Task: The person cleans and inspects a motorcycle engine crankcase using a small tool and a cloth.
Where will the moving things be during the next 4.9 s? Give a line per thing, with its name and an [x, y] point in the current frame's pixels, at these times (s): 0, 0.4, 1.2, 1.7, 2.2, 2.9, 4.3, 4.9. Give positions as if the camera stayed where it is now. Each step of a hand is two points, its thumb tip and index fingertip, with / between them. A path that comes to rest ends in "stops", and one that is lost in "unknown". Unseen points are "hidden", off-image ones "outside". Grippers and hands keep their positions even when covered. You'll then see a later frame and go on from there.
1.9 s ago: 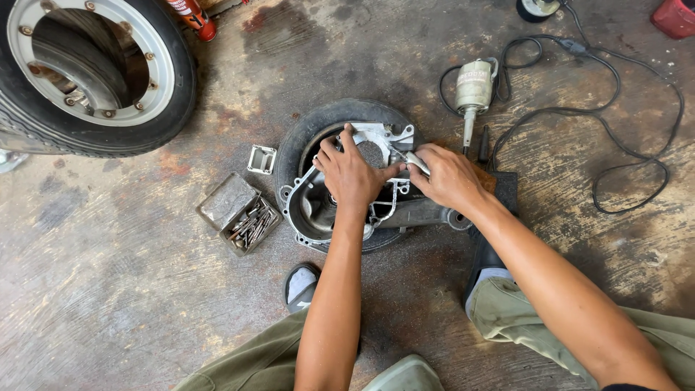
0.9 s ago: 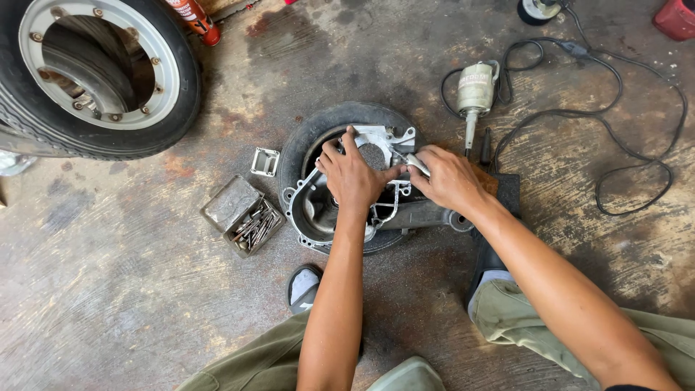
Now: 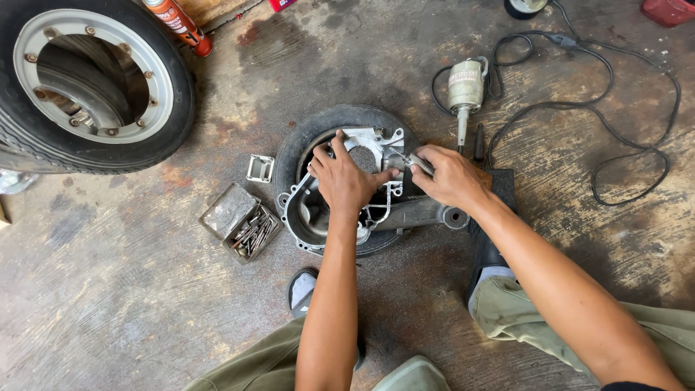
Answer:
left hand: [396, 174]/[340, 136] [394, 173]/[341, 137] [382, 161]/[346, 136] [379, 155]/[332, 129] [359, 149]/[344, 133] [350, 157]/[331, 140] [336, 164]/[329, 176] [348, 174]/[329, 170]
right hand: [413, 167]/[417, 161] [418, 166]/[419, 160] [424, 172]/[426, 161] [425, 174]/[426, 159] [411, 184]/[412, 164] [397, 180]/[406, 164] [405, 172]/[409, 153] [406, 165]/[410, 149]

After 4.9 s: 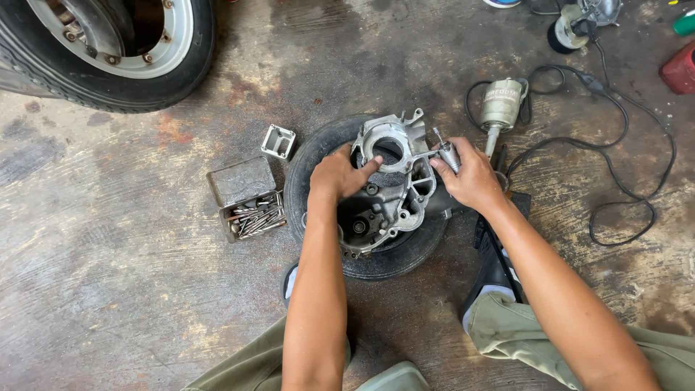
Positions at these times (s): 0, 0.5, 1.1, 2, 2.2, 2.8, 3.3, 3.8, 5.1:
grey metal engine crankcase: [380, 190] [378, 187] [378, 190] [386, 182] [387, 173] [378, 222] [379, 231] [376, 220] [375, 225]
silver rotary grinder handpiece: [450, 157] [444, 150] [439, 156] [452, 173] [452, 172] [432, 213] [431, 212] [436, 219] [444, 223]
left hand: [379, 161]/[351, 153] [371, 154]/[346, 147] [373, 157]/[337, 148] [386, 231]/[375, 214] [383, 223]/[377, 207] [372, 268]/[360, 250] [397, 231]/[370, 231] [342, 193]/[330, 176] [341, 199]/[330, 184]
right hand: [437, 163]/[443, 148] [435, 154]/[440, 138] [425, 170]/[438, 148] [439, 215]/[451, 163] [441, 210]/[455, 163] [422, 254]/[432, 205] [418, 246]/[428, 203] [420, 257]/[432, 210] [437, 260]/[441, 213]

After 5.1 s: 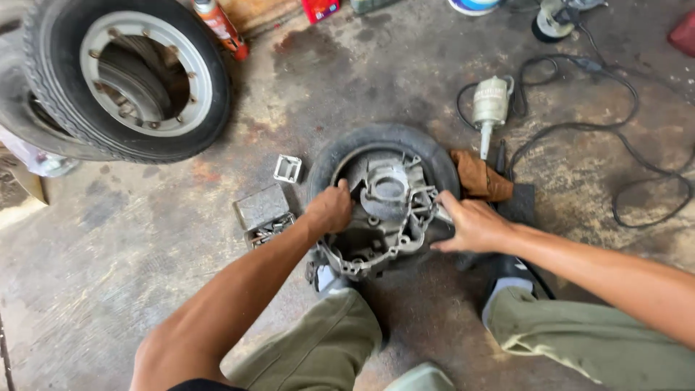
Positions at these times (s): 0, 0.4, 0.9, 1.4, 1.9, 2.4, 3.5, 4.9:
grey metal engine crankcase: [380, 223] [378, 217] [389, 211] [409, 189] [394, 200] [357, 244] [344, 249] [357, 251]
silver rotary grinder handpiece: [442, 214] [438, 213] [449, 214] [469, 195] [454, 203] [409, 226] [419, 221] [420, 226]
left hand: [349, 203]/[339, 191] [350, 201]/[340, 193] [359, 188]/[351, 175] [389, 159]/[383, 146] [362, 180]/[360, 164] [325, 219]/[321, 201] [320, 234]/[315, 212] [316, 240]/[316, 226]
right hand: [439, 249]/[439, 205] [433, 247]/[436, 204] [436, 252]/[445, 205] [452, 231]/[469, 190] [448, 237]/[454, 194] [416, 264]/[409, 215] [416, 257]/[415, 213] [419, 262]/[416, 217]

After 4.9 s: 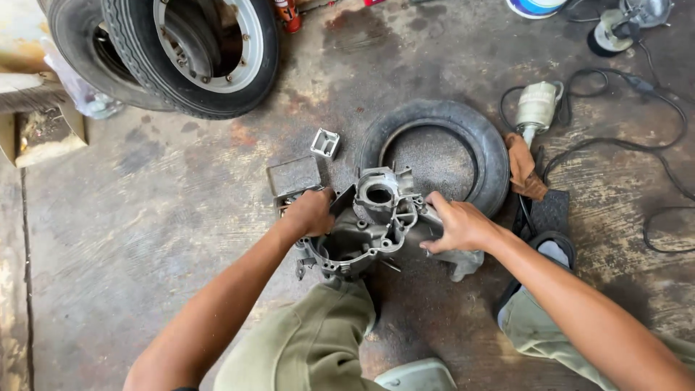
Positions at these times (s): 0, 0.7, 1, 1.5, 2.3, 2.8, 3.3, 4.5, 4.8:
silver rotary grinder handpiece: [431, 214] [424, 188] [418, 191] [411, 188] [435, 136] [448, 140] [564, 76] [427, 198] [417, 198]
left hand: [328, 215]/[329, 202] [362, 200]/[354, 173] [361, 200]/[352, 174] [364, 201]/[346, 179] [364, 205]/[343, 180] [362, 206]/[346, 176] [370, 218]/[353, 180] [377, 214]/[357, 185] [375, 211]/[355, 184]
right hand: [426, 248]/[429, 205] [418, 193]/[414, 175] [416, 199]/[418, 186] [410, 194]/[409, 186] [445, 151]/[429, 124] [451, 152]/[451, 134] [571, 84]/[577, 60] [428, 205]/[426, 193] [418, 204]/[413, 193]

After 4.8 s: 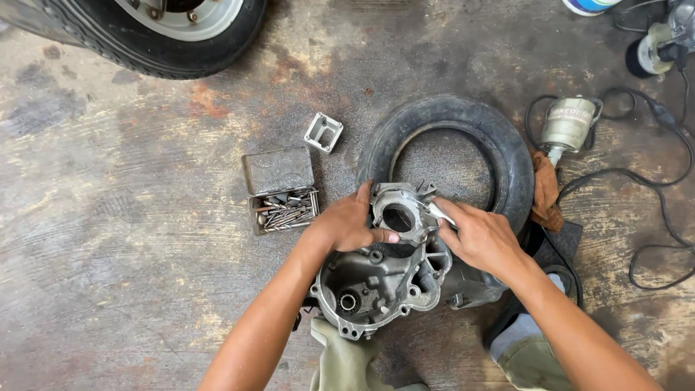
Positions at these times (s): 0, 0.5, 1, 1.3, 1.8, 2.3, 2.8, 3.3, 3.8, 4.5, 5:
silver rotary grinder handpiece: [441, 213] [432, 209] stops

